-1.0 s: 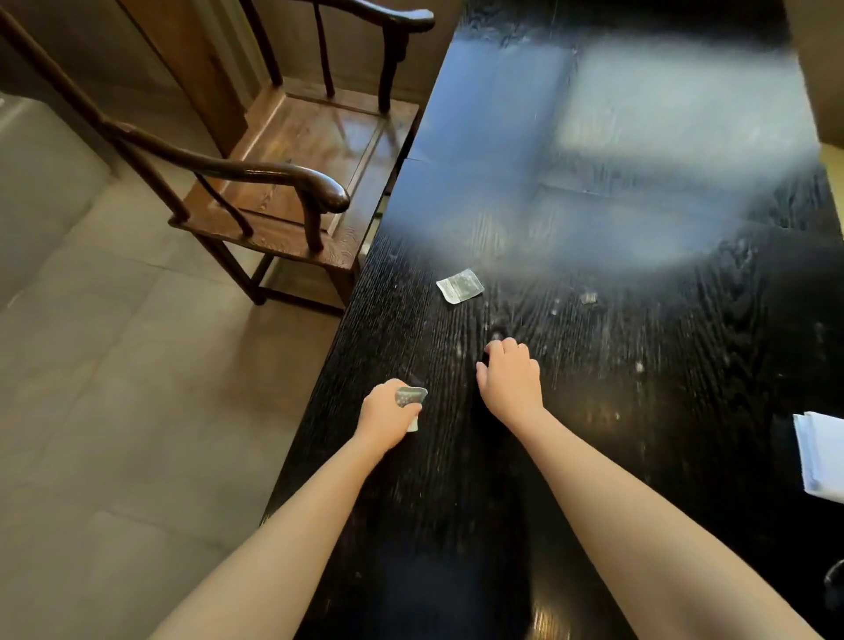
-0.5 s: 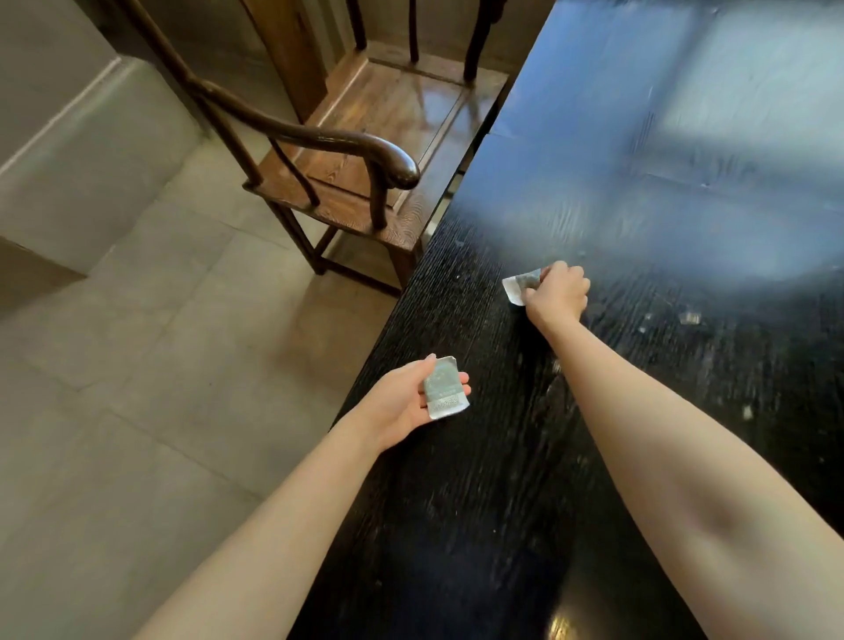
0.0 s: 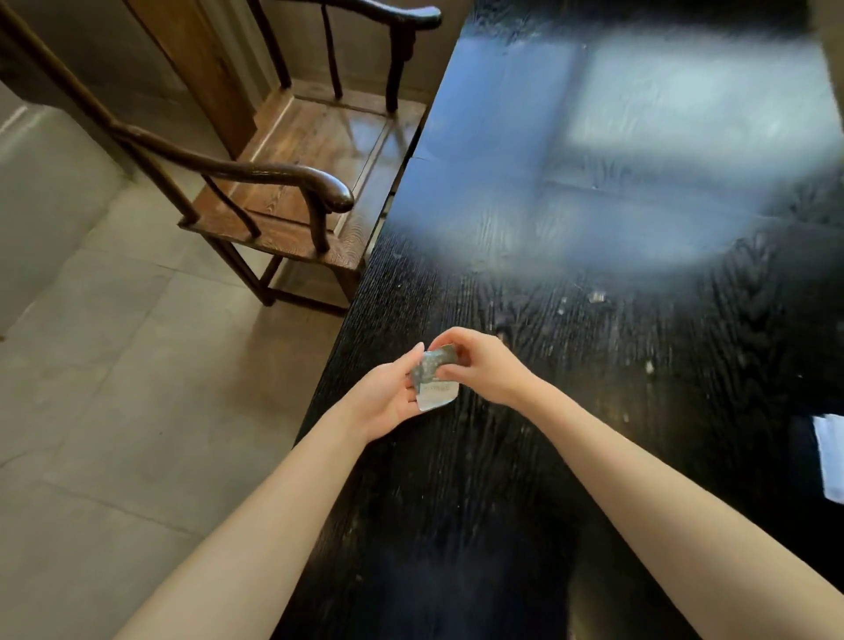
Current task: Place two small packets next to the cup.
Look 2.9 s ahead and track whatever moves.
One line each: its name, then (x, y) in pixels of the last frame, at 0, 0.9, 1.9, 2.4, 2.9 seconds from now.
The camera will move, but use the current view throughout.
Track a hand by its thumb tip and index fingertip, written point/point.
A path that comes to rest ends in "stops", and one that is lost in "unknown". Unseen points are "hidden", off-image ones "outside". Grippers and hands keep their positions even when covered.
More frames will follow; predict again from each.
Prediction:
small silver-green packet: (437, 364) outside outside outside outside
left hand: (424, 350)/(451, 362) outside/(841, 471) outside outside outside
right hand: (439, 371)/(431, 353) outside outside outside outside

